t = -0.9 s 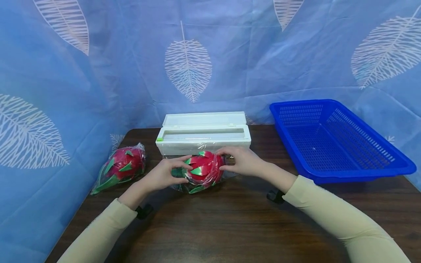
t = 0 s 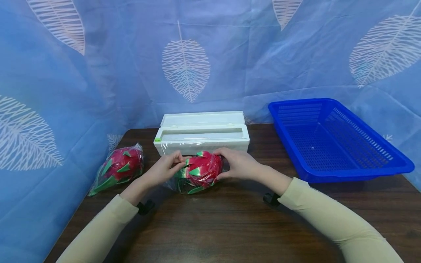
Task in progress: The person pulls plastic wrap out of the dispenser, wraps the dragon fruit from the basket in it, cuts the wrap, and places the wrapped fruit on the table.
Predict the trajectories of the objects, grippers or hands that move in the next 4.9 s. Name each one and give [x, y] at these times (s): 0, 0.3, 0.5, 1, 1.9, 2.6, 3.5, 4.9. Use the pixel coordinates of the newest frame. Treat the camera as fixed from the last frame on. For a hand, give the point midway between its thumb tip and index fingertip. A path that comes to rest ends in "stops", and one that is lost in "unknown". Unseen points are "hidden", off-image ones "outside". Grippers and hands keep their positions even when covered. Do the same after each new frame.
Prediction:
red dragon fruit: [200, 170] [200, 170] [200, 170] [200, 170] [199, 164] [199, 160] stops
left hand: [190, 165] [194, 162] [196, 168] [198, 162] [197, 155] [198, 160] stops
right hand: [219, 166] [220, 166] [221, 166] [220, 165] [213, 158] [208, 158] [235, 166] [222, 144]

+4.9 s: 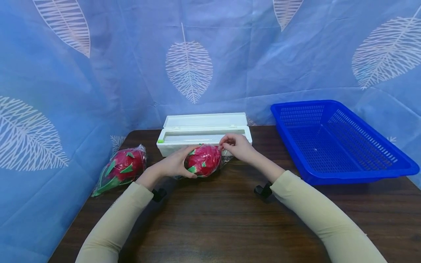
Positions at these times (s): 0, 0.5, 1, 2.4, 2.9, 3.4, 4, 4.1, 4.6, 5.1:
clear plastic wrap sheet: [205, 157] [204, 158] [203, 157] [198, 160] [197, 160] [199, 160] [200, 160] stops
left hand: [204, 161] [204, 162] [204, 161] [177, 168] [175, 173] [176, 175] [189, 162] [190, 161] [194, 161] [196, 163]
right hand: [225, 145] [217, 148] [216, 145] [216, 153] stops

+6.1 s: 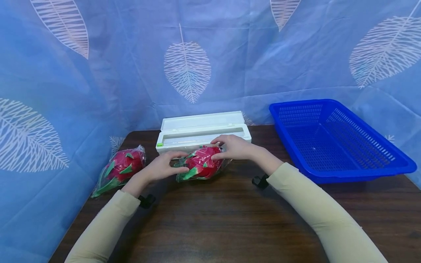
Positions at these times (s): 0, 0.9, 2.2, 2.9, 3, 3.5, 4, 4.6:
clear plastic wrap sheet: [201, 160] [192, 161] stops
left hand: [193, 162] [171, 140] [171, 143] stops
right hand: [216, 151] [206, 133] [178, 140] [172, 138] [172, 140] [167, 145] [166, 146] [170, 145]

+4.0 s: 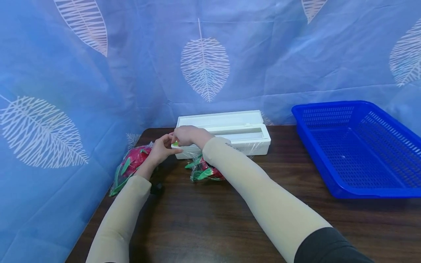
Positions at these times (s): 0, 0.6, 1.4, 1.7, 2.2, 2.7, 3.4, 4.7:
green sliding cutter: [176, 145] [179, 144] [185, 142] [190, 142] [191, 142] [201, 142] [211, 141] [221, 141]
right hand: [181, 145] [185, 145] [191, 144] [196, 144] [196, 141] [207, 141] [217, 141] [226, 143]

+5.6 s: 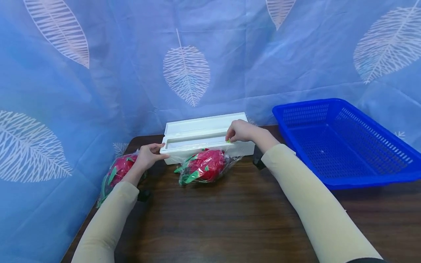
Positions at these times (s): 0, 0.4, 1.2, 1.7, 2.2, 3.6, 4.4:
green sliding cutter: [228, 141] [231, 140] [242, 139] [248, 138] [248, 136] hidden [249, 137]
left hand: [171, 149] [171, 150] [171, 149] [171, 149] [171, 148] [180, 155] [197, 163]
right hand: [233, 142] [236, 142] [247, 140] [253, 138] [252, 138] [242, 142] [223, 143]

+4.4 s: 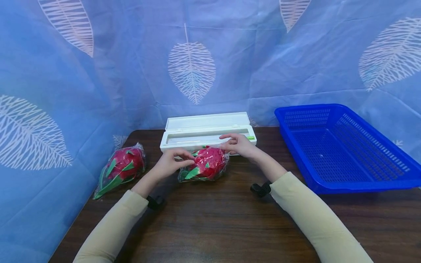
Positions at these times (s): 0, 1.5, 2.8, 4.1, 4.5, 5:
left hand: [199, 161] [201, 153] [205, 162] [206, 159] [205, 156] [190, 166]
right hand: [225, 143] [223, 146] [226, 149] [232, 159] [233, 154] [221, 159]

